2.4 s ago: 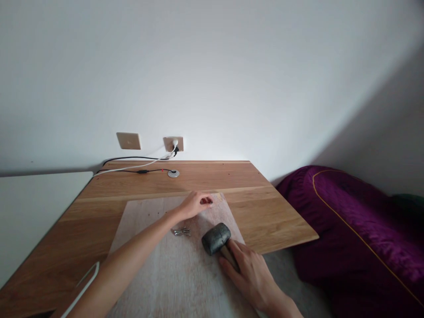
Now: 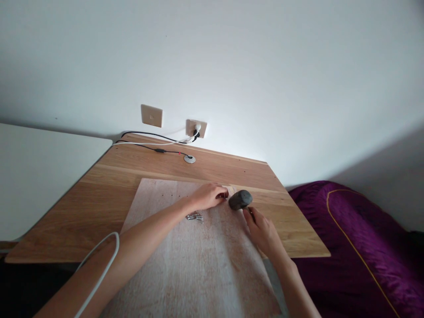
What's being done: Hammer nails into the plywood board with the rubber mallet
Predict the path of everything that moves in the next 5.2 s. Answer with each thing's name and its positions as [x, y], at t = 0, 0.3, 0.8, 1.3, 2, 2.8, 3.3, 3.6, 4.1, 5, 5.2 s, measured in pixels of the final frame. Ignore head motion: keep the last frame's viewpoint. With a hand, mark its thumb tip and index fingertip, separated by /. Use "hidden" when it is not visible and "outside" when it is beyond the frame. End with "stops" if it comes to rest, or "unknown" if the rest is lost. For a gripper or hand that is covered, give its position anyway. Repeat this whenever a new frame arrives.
rubber mallet: [241, 202] [241, 202] [253, 201] [252, 199] [242, 204] [244, 196] [243, 191] [241, 193] [244, 194] [243, 197] [243, 190]
left hand: [222, 199]/[226, 201] [224, 198]/[228, 200] [223, 198]/[228, 200] [223, 198]/[227, 196] [223, 198]/[224, 199] [225, 202]/[224, 199] [227, 206]/[227, 195] [227, 203]/[225, 197] [224, 200]/[226, 201] [224, 199]/[226, 201] [227, 205]/[227, 195]
right hand: [245, 212]/[243, 217] [242, 209]/[241, 217] [255, 206]/[248, 207] [251, 211]/[256, 207] [242, 212]/[242, 215] [243, 205]/[243, 211] [243, 199]/[242, 206] [242, 201]/[243, 208] [245, 202]/[246, 209] [245, 204]/[245, 211] [243, 199]/[241, 204]

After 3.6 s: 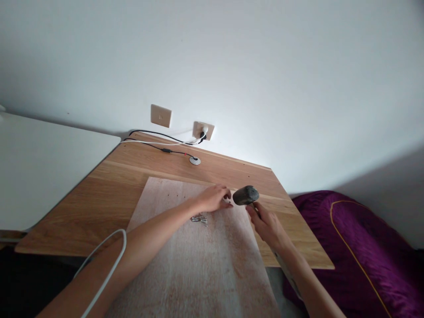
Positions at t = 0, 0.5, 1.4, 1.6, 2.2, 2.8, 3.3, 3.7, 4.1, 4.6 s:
rubber mallet: [246, 198] [249, 199] [248, 202] [248, 195] [246, 206] stops
small metal nail: hidden hidden hidden hidden hidden hidden [209, 213] [220, 198] stops
left hand: [231, 206]/[230, 201] [228, 203]/[230, 204] [228, 202]/[230, 204] [231, 209]/[231, 199] [232, 208]/[232, 197] [206, 213]/[212, 211] [203, 216]/[208, 218] [218, 198]/[222, 200] stops
right hand: [247, 206]/[247, 213] [250, 206]/[250, 214] [250, 209]/[249, 216] [249, 203]/[246, 209] [248, 215]/[245, 213] [245, 218]/[243, 216] [246, 217]/[242, 212] [246, 222]/[241, 214] [244, 218]/[243, 213] [245, 217]/[244, 214]

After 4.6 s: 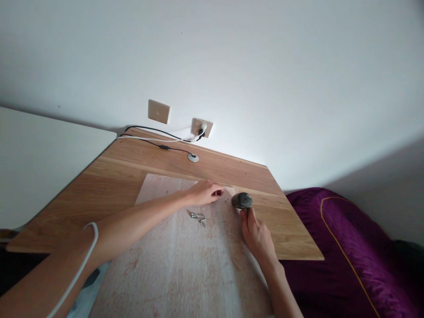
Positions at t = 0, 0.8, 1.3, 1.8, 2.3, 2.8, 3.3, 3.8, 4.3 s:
rubber mallet: [242, 203] [243, 202] [244, 205] [243, 206] [244, 205] [245, 204] [234, 195] [239, 194] [239, 199]
left hand: [218, 196]/[220, 198] [218, 196]/[219, 198] [219, 197]/[220, 199] [218, 197]/[219, 198] [218, 198]/[219, 200] [215, 198]/[224, 195] [219, 201]/[227, 190] [216, 200]/[226, 192] [216, 198]/[224, 195]
right hand: [243, 213]/[242, 210] [242, 214]/[240, 215] [242, 212]/[239, 220] [242, 213]/[239, 219] [241, 213]/[240, 220] [243, 209]/[241, 217] [231, 202]/[231, 211] [237, 201]/[236, 211] [237, 205]/[236, 214]

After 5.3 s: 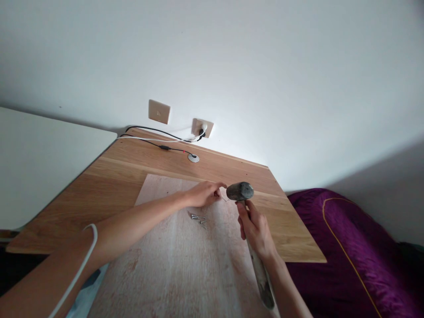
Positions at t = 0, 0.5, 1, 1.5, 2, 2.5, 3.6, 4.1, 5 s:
rubber mallet: [240, 194] [238, 200] [232, 198] [238, 193] [240, 198] [239, 201] [238, 216] [239, 216] [236, 210]
left hand: [219, 200]/[228, 190] [218, 198]/[227, 190] [219, 203]/[229, 189] [220, 205]/[227, 189] [217, 198]/[228, 190] [225, 210]/[229, 186] [206, 191]/[211, 194] [207, 196]/[211, 198] [206, 197]/[213, 199]
right hand: [237, 203]/[236, 211] [238, 208]/[236, 215] [231, 206]/[229, 213] [235, 203]/[232, 209] [238, 206]/[237, 214] [237, 210]/[235, 218] [238, 224]/[233, 230] [238, 224]/[234, 232] [236, 219]/[234, 229]

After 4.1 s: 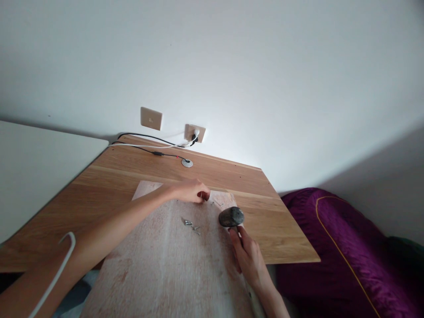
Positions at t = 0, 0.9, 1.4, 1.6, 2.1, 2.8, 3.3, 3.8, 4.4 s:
rubber mallet: [232, 220] [229, 214] [223, 202] [216, 196] [221, 214] [222, 209] [215, 196] [217, 214] [218, 204]
left hand: [200, 201]/[204, 203] [200, 202]/[206, 204] [201, 202]/[209, 199] [201, 208]/[211, 196] stops
right hand: [231, 229]/[228, 237] [228, 223]/[228, 233] [222, 211]/[222, 219] [214, 206]/[212, 213] [219, 221]/[219, 232] [219, 219]/[218, 228] [213, 205]/[213, 214] [217, 223]/[217, 234] [216, 213]/[215, 222]

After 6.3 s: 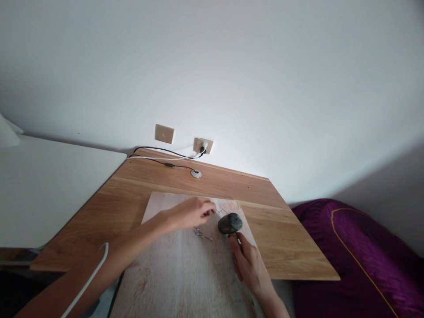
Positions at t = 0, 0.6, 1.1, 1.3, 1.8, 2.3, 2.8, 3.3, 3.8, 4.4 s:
rubber mallet: [231, 226] [231, 227] [231, 226] [231, 227] [232, 226] [231, 227] [228, 214] [218, 209] [224, 212] [221, 224]
small metal nail: [209, 214] [204, 205] stops
left hand: [208, 217]/[214, 218] [203, 206]/[208, 206] [200, 208]/[207, 211] [200, 208]/[205, 212] [205, 210]/[209, 214] [203, 209]/[209, 211] [203, 210]/[211, 206] [204, 213]/[212, 202] stops
right hand: [230, 235]/[228, 245] [231, 235]/[229, 245] [231, 235]/[230, 246] [231, 235]/[229, 245] [231, 236]/[229, 245] [231, 235]/[229, 247] [227, 223]/[226, 232] [216, 218]/[216, 227] [222, 222]/[221, 232] [222, 233]/[221, 243]

